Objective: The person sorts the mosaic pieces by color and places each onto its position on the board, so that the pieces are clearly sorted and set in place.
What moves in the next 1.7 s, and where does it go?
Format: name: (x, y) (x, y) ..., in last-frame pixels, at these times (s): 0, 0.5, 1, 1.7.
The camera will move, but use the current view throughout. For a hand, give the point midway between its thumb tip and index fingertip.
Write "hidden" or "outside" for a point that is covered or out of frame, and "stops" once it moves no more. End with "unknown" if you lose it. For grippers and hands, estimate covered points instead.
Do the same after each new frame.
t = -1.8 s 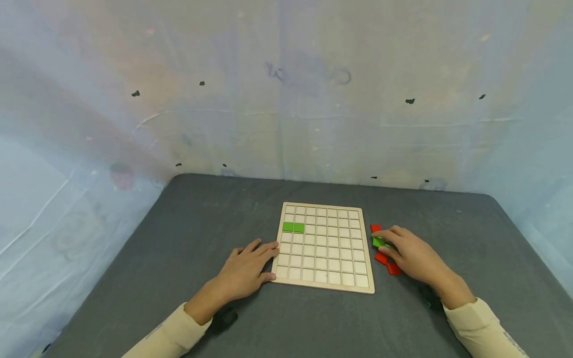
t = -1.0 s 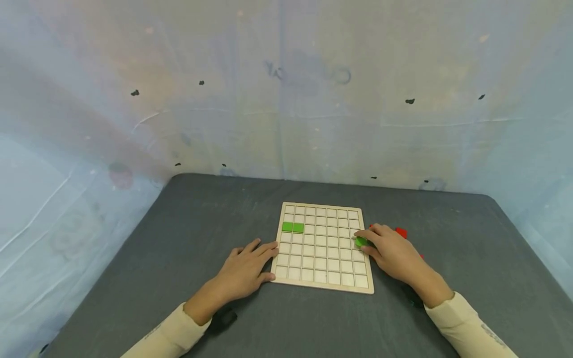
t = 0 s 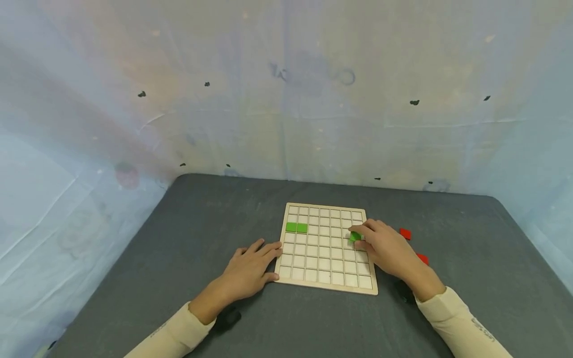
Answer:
green square mosaic tile: (355, 237) (342, 225) (335, 221) (326, 219)
right hand: (349, 239) (338, 229) (329, 224) (321, 223)

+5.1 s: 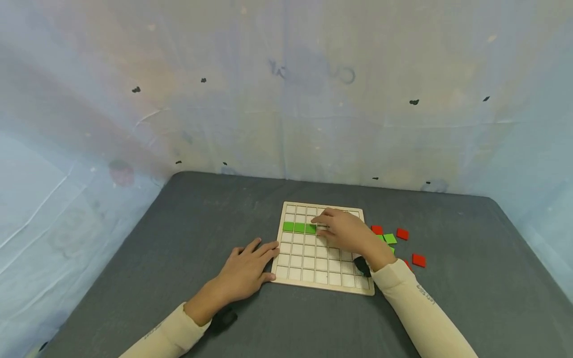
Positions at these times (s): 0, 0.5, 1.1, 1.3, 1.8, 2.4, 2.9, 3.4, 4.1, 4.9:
green square mosaic tile: (391, 250) (391, 250) (391, 250) (389, 250) (394, 251) (405, 249) (404, 250) (405, 249) (405, 249) (401, 245)
right hand: (311, 231) (363, 249) (384, 252) (385, 252) (391, 255) (399, 254) (400, 253) (400, 252) (399, 252) (395, 249)

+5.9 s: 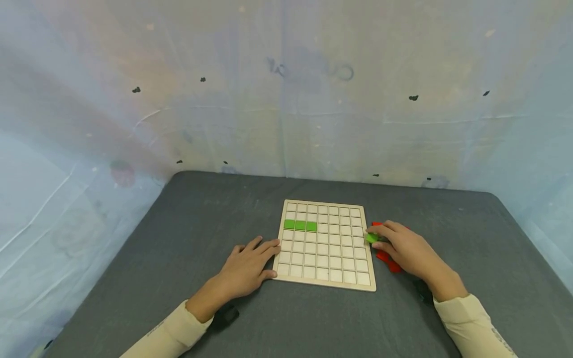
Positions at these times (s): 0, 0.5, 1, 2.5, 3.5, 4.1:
green square mosaic tile: (372, 238) (363, 237) (351, 237) (323, 227) stops
right hand: (367, 241) (358, 240) (346, 241) (318, 231) stops

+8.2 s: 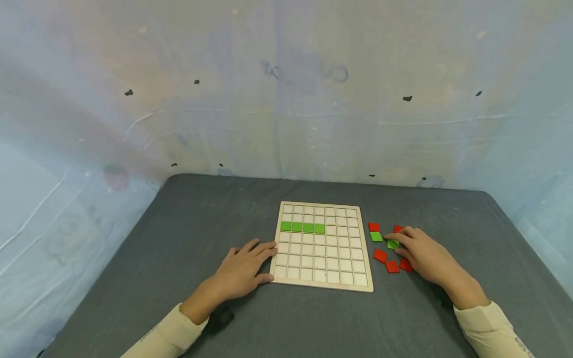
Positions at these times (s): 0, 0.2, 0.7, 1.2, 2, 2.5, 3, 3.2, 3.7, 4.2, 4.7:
green square mosaic tile: (393, 245) (393, 244) (394, 244) (392, 242) (378, 243) (367, 241) (358, 241) (355, 240) (346, 235) (337, 225) (330, 226)
right hand: (387, 247) (387, 247) (388, 247) (386, 245) (372, 245) (361, 245) (353, 244) (350, 243) (340, 238) (331, 230) (325, 230)

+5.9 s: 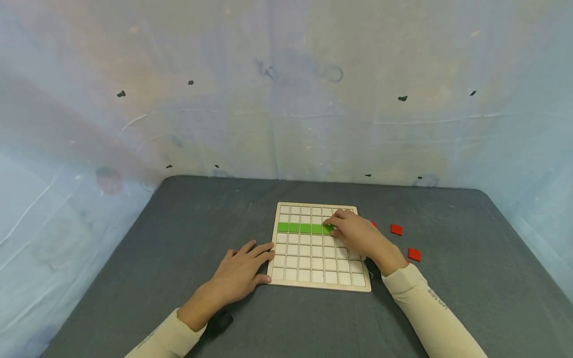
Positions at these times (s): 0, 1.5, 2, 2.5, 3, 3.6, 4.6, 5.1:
right hand: (323, 232) (352, 230) (395, 255) (401, 254) (380, 243) (373, 243) stops

